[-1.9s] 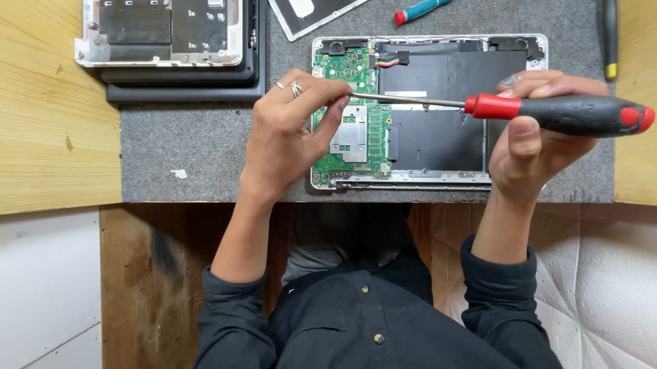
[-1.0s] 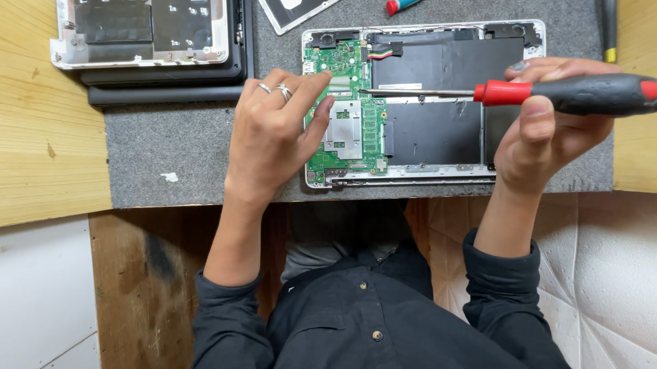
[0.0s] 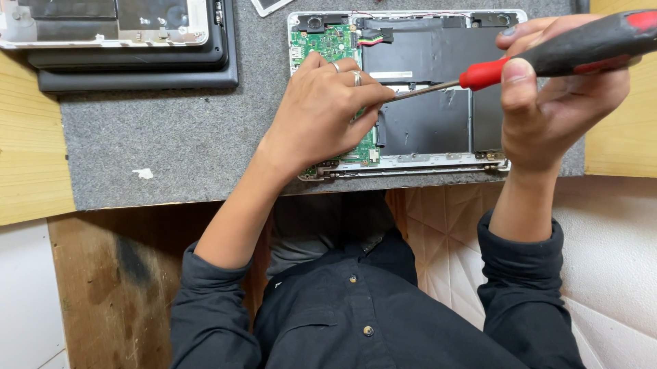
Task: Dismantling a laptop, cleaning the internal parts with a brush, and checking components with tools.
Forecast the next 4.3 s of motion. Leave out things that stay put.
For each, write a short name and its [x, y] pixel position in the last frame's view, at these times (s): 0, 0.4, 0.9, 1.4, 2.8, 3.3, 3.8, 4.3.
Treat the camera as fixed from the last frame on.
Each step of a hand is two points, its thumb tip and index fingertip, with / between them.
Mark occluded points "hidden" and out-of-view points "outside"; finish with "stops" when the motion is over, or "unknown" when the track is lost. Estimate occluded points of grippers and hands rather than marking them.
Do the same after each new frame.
large red and black screwdriver: [503, 72] [497, 74] [497, 77] [495, 77] [487, 78] [480, 73] [448, 50] [440, 45]
left hand: [373, 101]/[388, 93] [372, 97]/[386, 92] [373, 97]/[384, 92] [372, 97]/[383, 94] [369, 102]/[368, 102] [370, 102]/[367, 102] [385, 95]/[392, 92] [389, 101]/[405, 85]
right hand: [516, 57]/[540, 39] [514, 65]/[539, 44] [517, 68]/[540, 48] [513, 68]/[537, 46] [482, 67]/[521, 48] [462, 64]/[490, 55] [449, 72]/[500, 35] [385, 60]/[446, 25]

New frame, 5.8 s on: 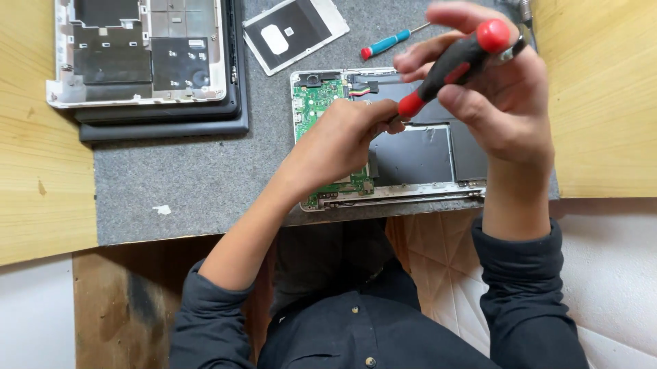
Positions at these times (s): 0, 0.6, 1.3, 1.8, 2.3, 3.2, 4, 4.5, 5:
large red and black screwdriver: [436, 80] [440, 113] [425, 88] [424, 99] [434, 69] [412, 79] [443, 89] [563, 90] hidden
left hand: [382, 131]/[401, 124] [398, 134]/[414, 104] [384, 130]/[401, 82] [428, 120]/[422, 79] [415, 103]/[437, 71] [425, 125]/[419, 68] [412, 128]/[437, 82] [366, 86]/[376, 63] [219, 151]/[215, 148]
right hand: [437, 95]/[443, 8] [428, 141]/[420, 30] [482, 53]/[452, 30] [422, 79]/[490, 55] [462, 69]/[425, 5] [387, 64]/[416, 38] [437, 112]/[467, 8] [597, 99]/[645, 95] unknown

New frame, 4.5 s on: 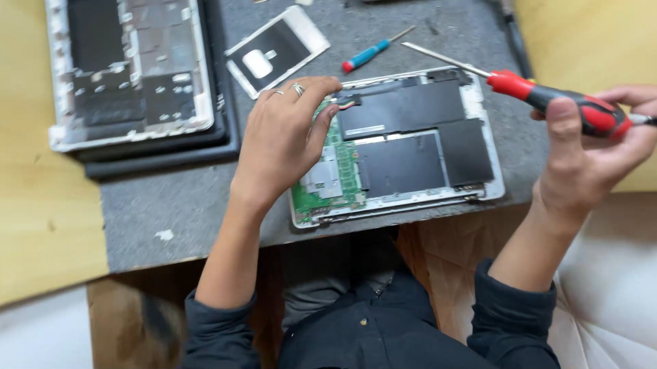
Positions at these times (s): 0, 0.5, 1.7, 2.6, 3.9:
large red and black screwdriver: [526, 90] hidden [488, 127] [476, 130] [520, 109]
left hand: [325, 108]/[329, 87] [201, 181]/[198, 178] [364, 86]/[367, 89] [364, 94]/[367, 92] [377, 115]/[380, 96]

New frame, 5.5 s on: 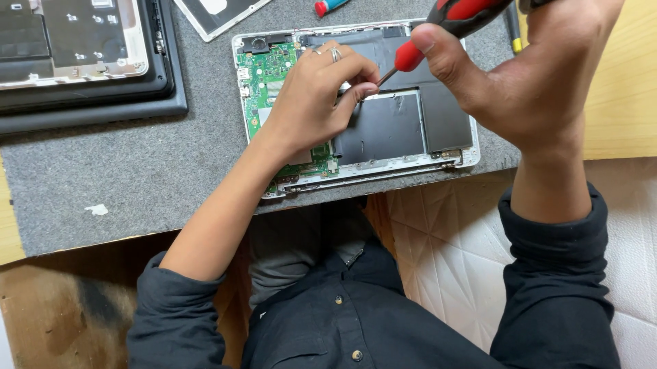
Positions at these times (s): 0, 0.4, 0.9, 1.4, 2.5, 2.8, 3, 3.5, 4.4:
large red and black screwdriver: [423, 43] [423, 33] [422, 33] [421, 33] [417, 27] [405, 35] [425, 35] [407, 27] [441, 64]
left hand: [369, 89]/[372, 85] [371, 90]/[375, 85] [372, 87]/[377, 83] [386, 94]/[379, 84] [382, 84]/[389, 75] [409, 100]/[407, 65] [387, 93]/[391, 61] [375, 86]/[402, 74] [371, 107]/[407, 85]
right hand: [404, 27]/[461, 8] [400, 27]/outside [403, 26]/outside [396, 28]/outside [454, 23]/outside [411, 19]/outside [399, 20]/outside [437, 13]/outside [430, 96]/[457, 10]

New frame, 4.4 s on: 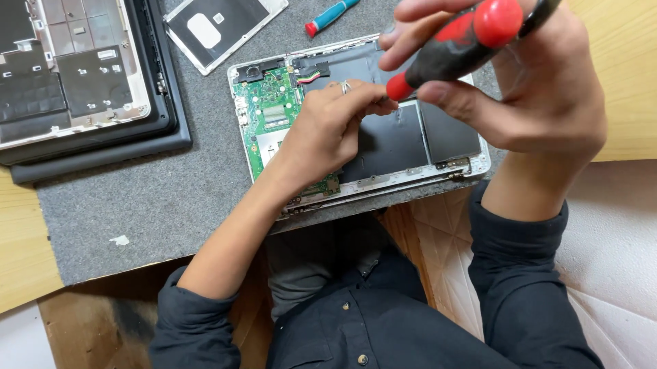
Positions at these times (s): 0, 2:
large red and black screwdriver: [421, 74] [368, 71]
left hand: [361, 119]/[392, 95] [369, 109]/[369, 96]
right hand: [408, 109]/[422, 25] [383, 21]/[397, 10]

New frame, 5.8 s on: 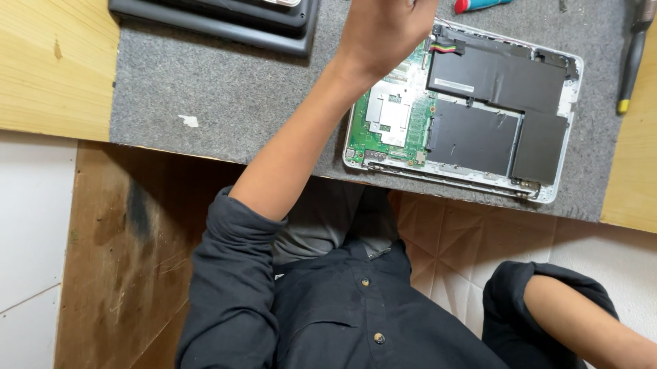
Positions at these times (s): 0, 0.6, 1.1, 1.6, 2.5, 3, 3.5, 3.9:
large red and black screwdriver: hidden hidden outside [609, 31] outside outside outside outside

